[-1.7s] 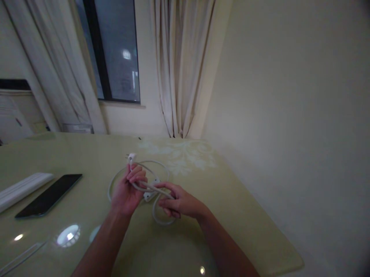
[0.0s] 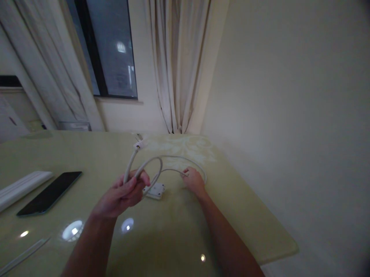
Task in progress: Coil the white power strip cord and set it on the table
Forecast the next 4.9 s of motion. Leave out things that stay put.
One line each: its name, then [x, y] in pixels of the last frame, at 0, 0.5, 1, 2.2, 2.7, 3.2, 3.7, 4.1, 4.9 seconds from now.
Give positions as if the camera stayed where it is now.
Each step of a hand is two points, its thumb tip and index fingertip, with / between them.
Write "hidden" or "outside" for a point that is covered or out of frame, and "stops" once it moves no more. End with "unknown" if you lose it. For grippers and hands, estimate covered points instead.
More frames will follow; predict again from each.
white power strip with cord: [154, 190] [161, 178] [155, 189] [154, 176] [164, 168] [165, 164] [166, 164] [176, 163] [152, 180]
left hand: [137, 180]/[146, 184] [164, 165]/[167, 169] [155, 163]/[160, 168] [110, 159]/[118, 167] [140, 167]/[144, 179] [162, 166]/[163, 174] [145, 160]/[146, 171] [125, 163]/[122, 176] [110, 161]/[100, 174]
right hand: [182, 174]/[183, 174] [167, 174]/[165, 167] [160, 189]/[155, 166] [184, 178]/[184, 179] [176, 176]/[181, 179] [169, 170]/[166, 168] [154, 192]/[158, 168] [179, 176]/[179, 178] [199, 159]/[201, 161]

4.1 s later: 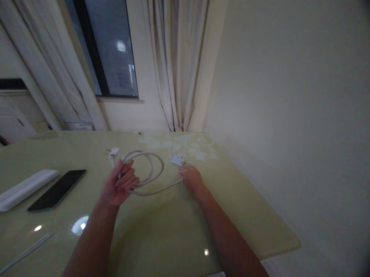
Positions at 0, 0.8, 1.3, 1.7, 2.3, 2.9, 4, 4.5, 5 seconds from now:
white power strip with cord: [177, 160] [153, 177] [168, 186] [188, 146] [159, 183] [155, 202] [189, 199] [193, 191] [216, 161]
left hand: [127, 160]/[124, 173] [113, 159]/[103, 171] [136, 167]/[136, 175] [155, 166]/[163, 177] [162, 169]/[176, 192] [160, 175]/[167, 172] [171, 167]/[165, 162] [165, 164]/[165, 165] [171, 168]/[171, 170]
right hand: [181, 173]/[180, 174] [200, 156]/[202, 158] [200, 154]/[202, 156] [201, 156]/[195, 150] [178, 172]/[172, 171] [184, 163]/[181, 173] [192, 163]/[190, 173] [185, 157]/[186, 166] [197, 155]/[200, 154]

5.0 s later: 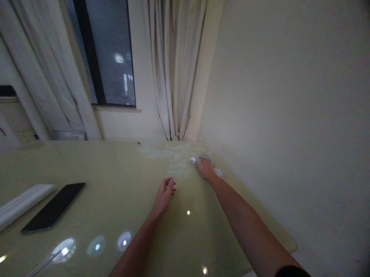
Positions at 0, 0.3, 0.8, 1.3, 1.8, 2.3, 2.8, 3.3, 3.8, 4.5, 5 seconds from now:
white power strip with cord: [215, 170] [212, 173] [212, 173] [212, 173] [212, 173] [206, 161] [182, 178] [203, 194] [201, 202] [190, 211] [190, 212]
left hand: [174, 178]/[173, 180] [174, 181]/[173, 181] [168, 193]/[172, 190] [168, 189]/[172, 194] [167, 189]/[167, 197] [176, 188]/[174, 197] [175, 195]/[175, 203] [173, 186]/[172, 180] [173, 186]/[171, 181] [157, 178]/[158, 179] [153, 179]/[160, 179]
right hand: [196, 165]/[199, 163] [185, 166]/[190, 158] [165, 185]/[162, 193] [164, 187]/[164, 188] [179, 175]/[181, 172] [202, 168]/[203, 164] [174, 194]/[175, 192] [193, 166]/[187, 172] [191, 170]/[186, 178] [177, 184]/[174, 181] [177, 184]/[175, 186]

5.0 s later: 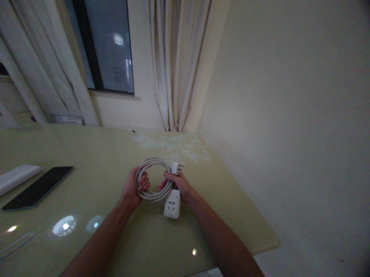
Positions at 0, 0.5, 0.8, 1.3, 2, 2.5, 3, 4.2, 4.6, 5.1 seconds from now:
white power strip with cord: [172, 203] [171, 194] [167, 195] [169, 198] [182, 178] [194, 159] [208, 150] [210, 143] [194, 158] [146, 164]
left hand: [141, 168]/[148, 168] [164, 174]/[167, 173] [152, 168]/[155, 171] [134, 166]/[140, 161] [140, 163]/[153, 165] [126, 166]/[127, 158] [104, 170]/[107, 160] [122, 165]/[124, 160] [133, 162]/[131, 155] [130, 161]/[129, 157]
right hand: [164, 174]/[164, 177] [175, 163]/[173, 171] [165, 171]/[167, 168] [162, 177]/[162, 169] [184, 155]/[180, 153] [191, 133]/[188, 139] [218, 120]/[214, 122] [235, 126]/[234, 123] [193, 126]/[189, 127] [148, 190]/[151, 189]

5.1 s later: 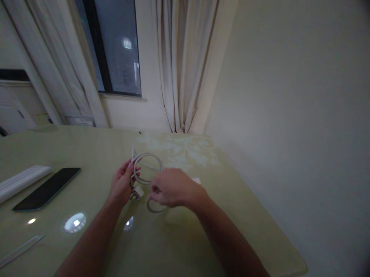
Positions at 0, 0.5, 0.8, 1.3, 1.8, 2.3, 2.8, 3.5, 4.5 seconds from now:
white power strip with cord: [151, 168] [170, 211] [172, 211] [195, 178] [206, 175] [204, 176] [171, 153] [182, 151] [177, 160]
left hand: [135, 163]/[135, 159] [116, 164]/[120, 166] [120, 165]/[115, 165] [123, 167]/[123, 167] [126, 165]/[127, 167] [141, 164]/[143, 170] [146, 140]/[148, 141] [147, 129]/[148, 132] [130, 130]/[134, 134]
right hand: [153, 195]/[156, 194] [122, 247]/[127, 250] [128, 228]/[131, 232] [172, 172]/[171, 172] [178, 161]/[179, 160] [154, 164]/[161, 165] [181, 135]/[185, 146] [217, 125]/[212, 135] [197, 138]/[190, 132]

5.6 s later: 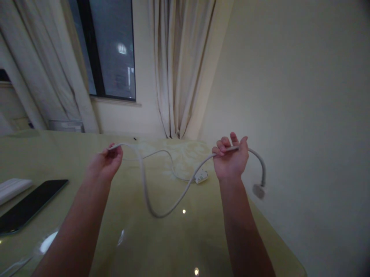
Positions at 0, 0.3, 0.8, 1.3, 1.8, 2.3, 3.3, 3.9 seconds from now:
white power strip with cord: [201, 177] [201, 181] [200, 189] [197, 191] [195, 189] [203, 174] [188, 207] [177, 180]
left hand: [113, 144]/[112, 141] [123, 147]/[128, 148] [136, 149]/[136, 149] [158, 140]/[161, 151] [133, 131]/[140, 138] [159, 153]/[158, 152] [153, 153]/[158, 142] [160, 145]/[160, 134]
right hand: [245, 132]/[231, 134] [208, 134]/[203, 136] [192, 142]/[192, 140] [163, 173]/[165, 163] [181, 177]/[177, 171] [199, 144]/[198, 141] [156, 185]/[161, 182] [166, 151]/[167, 158]

